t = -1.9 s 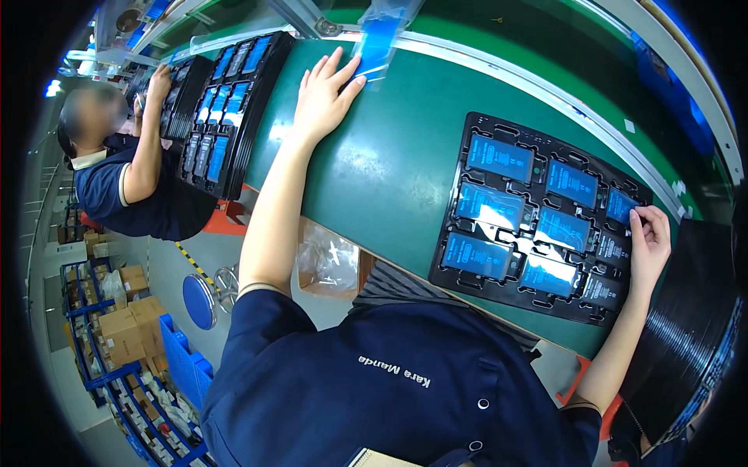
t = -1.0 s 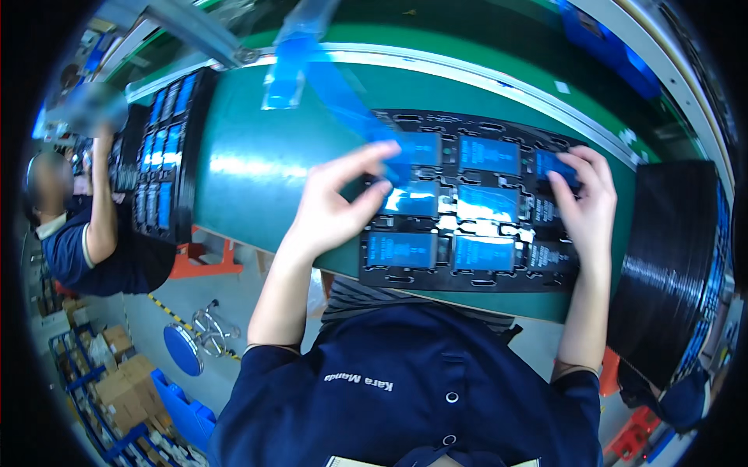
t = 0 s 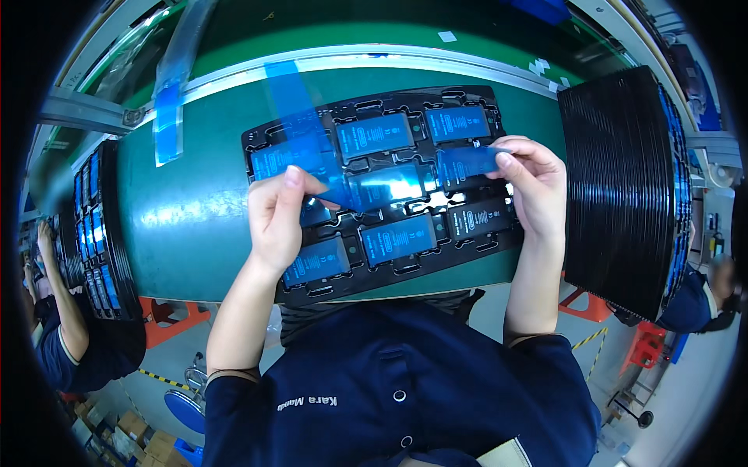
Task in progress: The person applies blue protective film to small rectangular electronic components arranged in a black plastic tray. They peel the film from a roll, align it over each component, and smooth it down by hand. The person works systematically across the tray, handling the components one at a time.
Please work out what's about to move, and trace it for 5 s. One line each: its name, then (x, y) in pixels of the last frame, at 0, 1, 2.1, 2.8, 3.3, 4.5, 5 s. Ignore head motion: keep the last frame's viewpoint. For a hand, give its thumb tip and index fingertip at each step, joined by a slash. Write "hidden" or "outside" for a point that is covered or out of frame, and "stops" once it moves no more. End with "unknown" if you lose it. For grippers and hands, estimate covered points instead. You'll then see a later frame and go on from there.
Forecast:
blue film strip with clear backing: (309, 152) (319, 167) (359, 180) (344, 179) (323, 185) stops
small blue protective film piece: hidden hidden hidden (465, 209) (479, 216) (445, 281) (478, 220)
left hand: (303, 174)/(324, 196) (326, 182)/(325, 199) (371, 241)/(367, 225) (327, 194)/(333, 205) (302, 166)/(317, 183) stops

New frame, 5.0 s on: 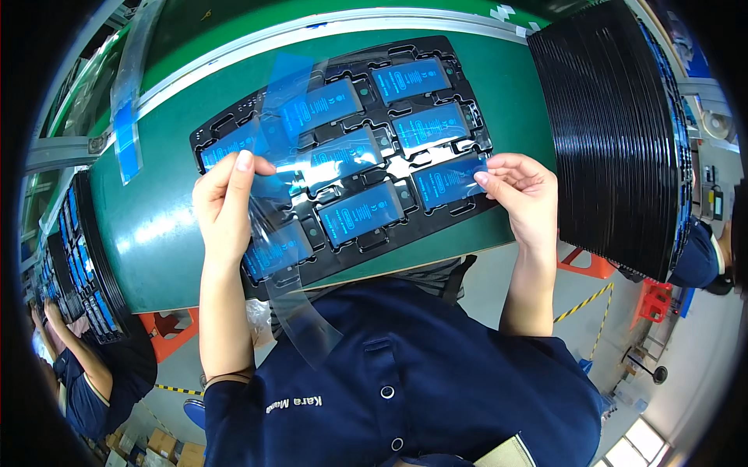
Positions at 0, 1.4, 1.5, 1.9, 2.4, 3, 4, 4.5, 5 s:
blue film strip with clear backing: (276, 169) (149, 193) (140, 177) (146, 169) (149, 156) (147, 142) hidden hidden hidden
stack of blue films in clear plastic sleeve: (125, 117) (125, 117) (125, 117) (125, 117) (115, 94) (121, 77) (123, 72) (129, 63) (129, 63)
left hand: (248, 155)/(265, 170) (148, 191)/(123, 154) (144, 189)/(125, 156) (147, 163)/(130, 144) (147, 118)/(128, 105) (151, 80)/(129, 78) (168, 98)/(132, 90) (157, 84)/(128, 83) (164, 102)/(127, 102)
right hand: (480, 177)/(485, 162) (473, 163)/(483, 141) (471, 161)/(479, 141) (473, 157)/(480, 139) (472, 158)/(480, 141) (472, 157)/(480, 140) (472, 159)/(480, 144) (465, 157)/(478, 140) (468, 143)/(477, 132)

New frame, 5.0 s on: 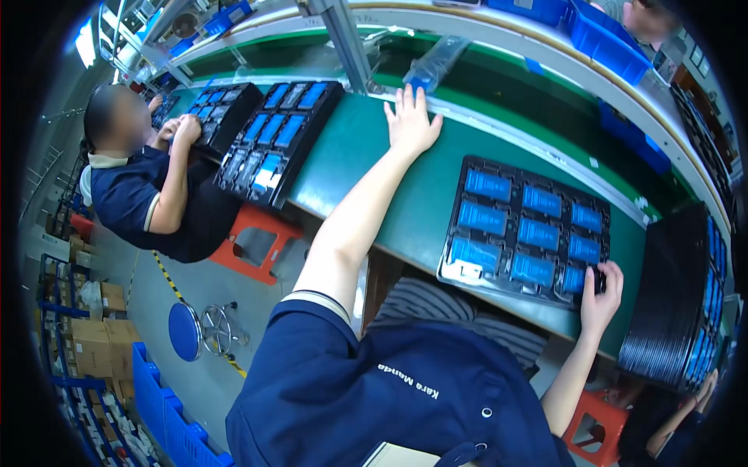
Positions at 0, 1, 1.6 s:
left hand: (440, 116)/(416, 88) (263, 152)/(250, 149) (305, 202)/(294, 185)

